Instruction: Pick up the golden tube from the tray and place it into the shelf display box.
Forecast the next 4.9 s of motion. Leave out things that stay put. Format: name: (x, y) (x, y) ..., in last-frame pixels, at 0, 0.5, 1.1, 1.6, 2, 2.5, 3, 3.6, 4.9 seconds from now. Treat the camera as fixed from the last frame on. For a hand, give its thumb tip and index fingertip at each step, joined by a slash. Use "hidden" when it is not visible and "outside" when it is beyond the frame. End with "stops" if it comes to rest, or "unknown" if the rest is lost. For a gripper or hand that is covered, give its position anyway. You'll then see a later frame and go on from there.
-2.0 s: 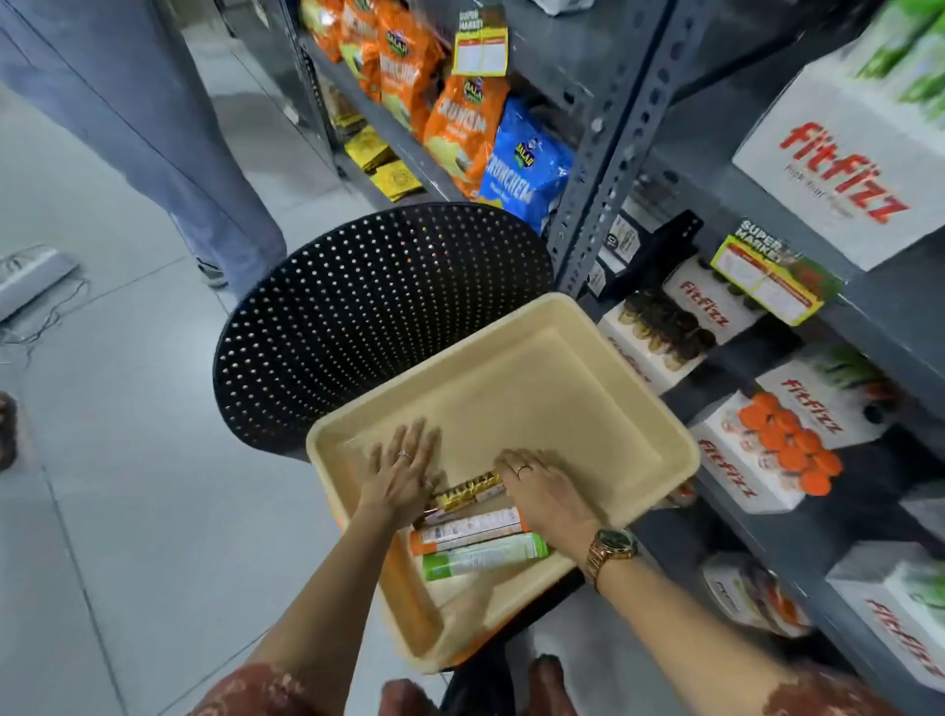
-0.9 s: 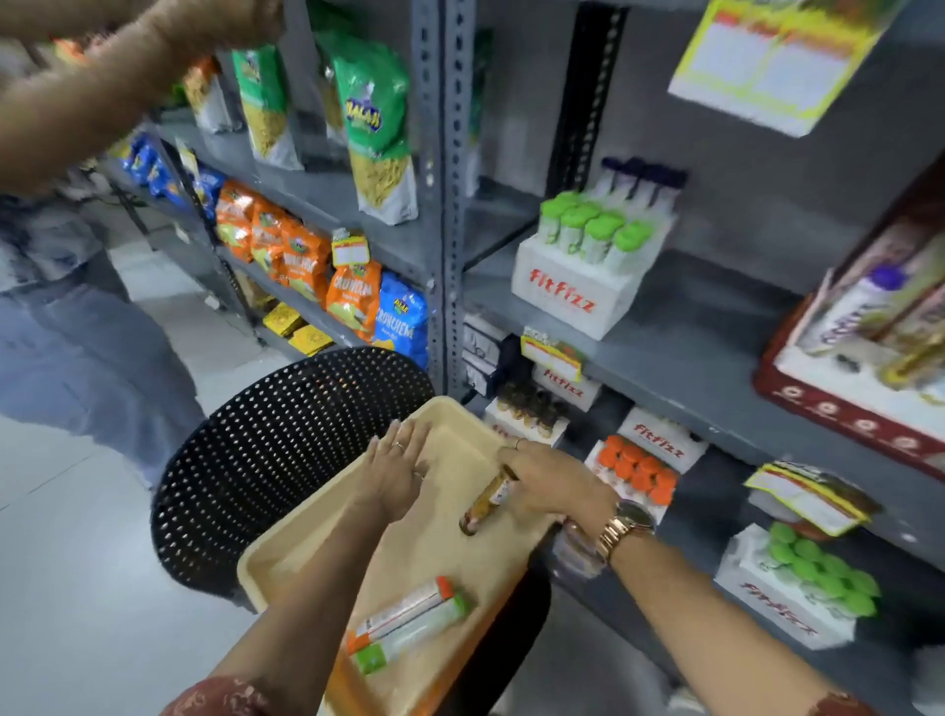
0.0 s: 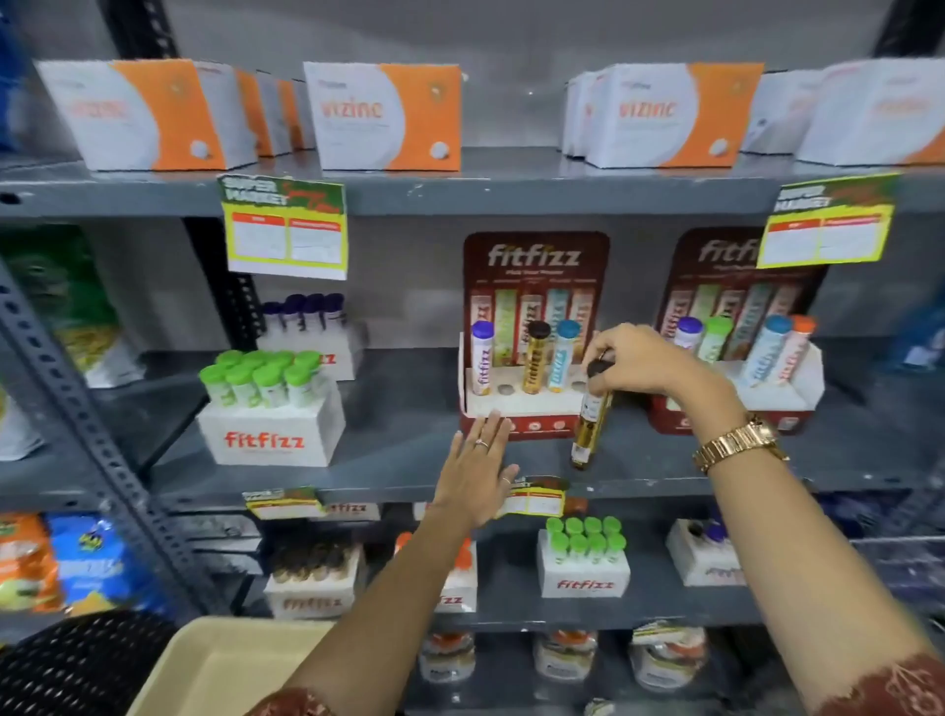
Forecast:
golden tube with dark cap: (591, 416) (726, 394) (769, 377) (774, 374) (777, 359) (768, 336) (763, 341) (753, 348) hidden
left hand: (514, 458)/(502, 411) (642, 457)/(631, 415) (666, 460)/(648, 430) (665, 460)/(647, 430) (666, 460)/(648, 430) (665, 461)/(647, 431) (665, 461)/(648, 430) (667, 460)/(648, 430) outside
right hand: (590, 392)/(589, 384) (719, 374)/(709, 368) (731, 349)/(748, 354) (755, 359)/(752, 344) (768, 337)/(753, 321) (768, 315)/(757, 296) (767, 321)/(747, 301) (765, 341)/(731, 314) (306, 686)/(294, 702)

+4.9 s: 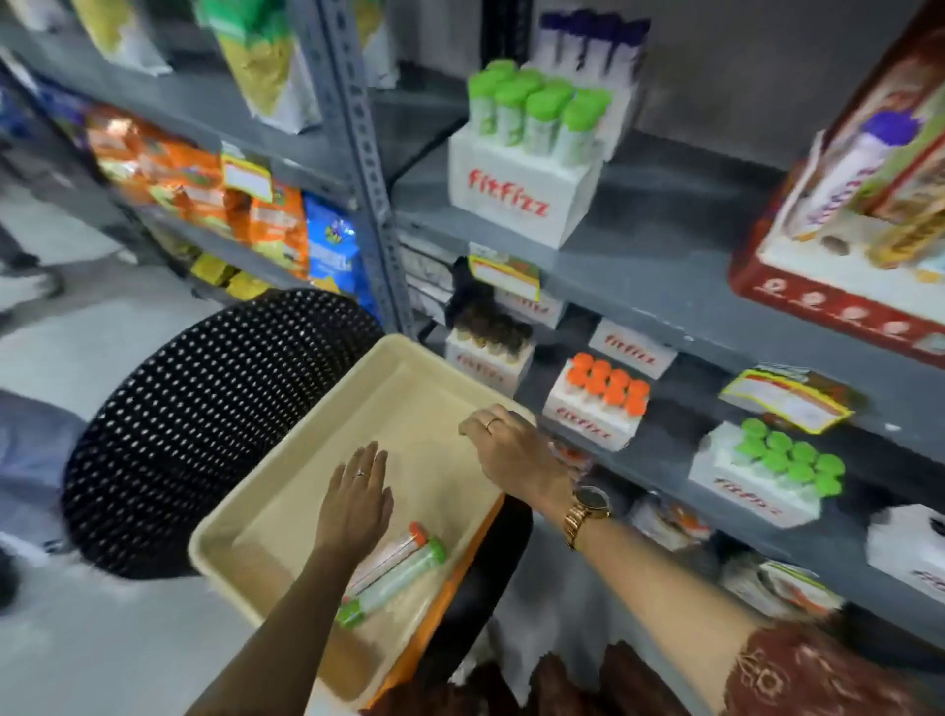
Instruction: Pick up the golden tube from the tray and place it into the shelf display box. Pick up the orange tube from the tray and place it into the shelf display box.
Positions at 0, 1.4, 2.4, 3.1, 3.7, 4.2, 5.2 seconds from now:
white tube with orange cap: (387, 558) (506, 419) outside outside outside outside (898, 195)
left hand: (384, 493)/(374, 465) (441, 403)/(424, 357) (738, 317)/(712, 274) (739, 315)/(714, 274) (742, 316)/(715, 275) stops
right hand: (483, 437)/(468, 441) (520, 409)/(509, 390) outside outside outside outside outside

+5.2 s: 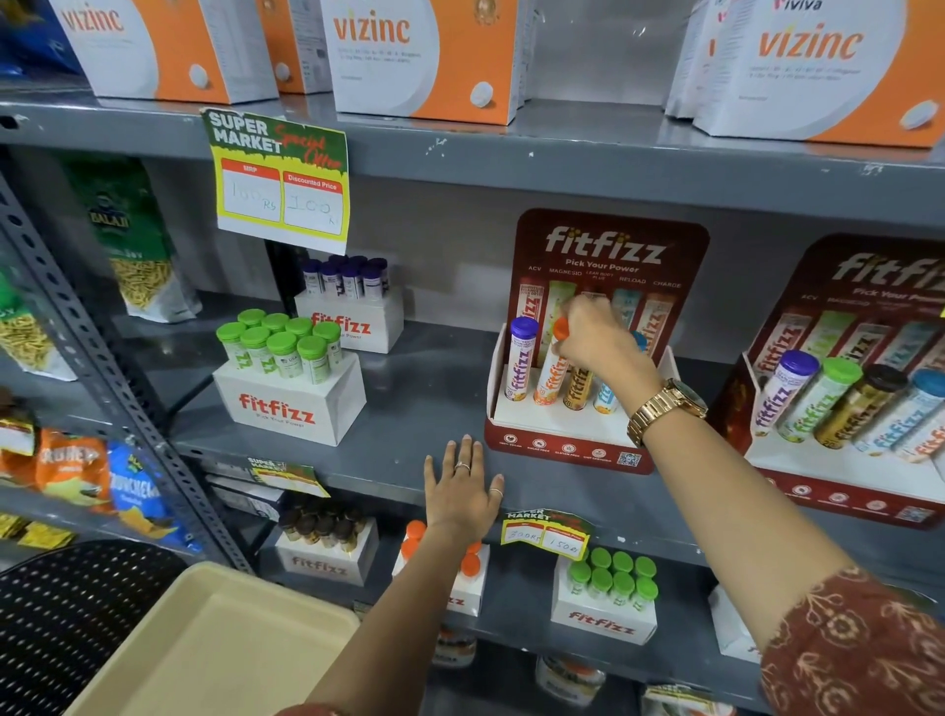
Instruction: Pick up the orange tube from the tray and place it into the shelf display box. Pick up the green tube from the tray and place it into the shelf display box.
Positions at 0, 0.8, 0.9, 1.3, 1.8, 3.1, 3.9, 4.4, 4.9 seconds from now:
white tube with green cap: outside outside outside outside outside (385, 582) (621, 410) (637, 397) (652, 368)
left hand: (499, 469)/(474, 435) (340, 574)/(323, 541) (276, 627)/(263, 597) outside outside (313, 614)/(284, 559) (516, 474)/(491, 427) (507, 475)/(490, 436) (511, 476)/(492, 437)
right hand: (562, 348)/(563, 322) (435, 375)/(442, 367) (376, 428)/(381, 425) (228, 645)/(225, 640) outside (375, 585)/(373, 558) (612, 372)/(622, 366) (635, 354)/(642, 344) (642, 343)/(673, 326)

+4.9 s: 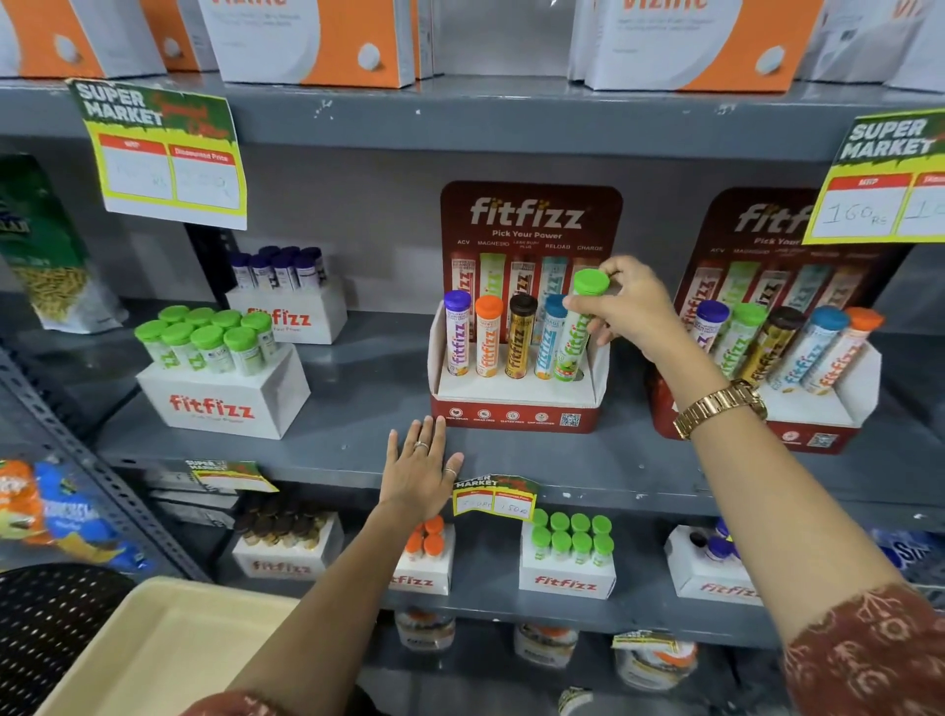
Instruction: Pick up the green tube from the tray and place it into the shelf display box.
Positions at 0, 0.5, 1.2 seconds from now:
right hand: (565, 304)/(591, 284) (584, 301)/(587, 275) (584, 329)/(582, 301)

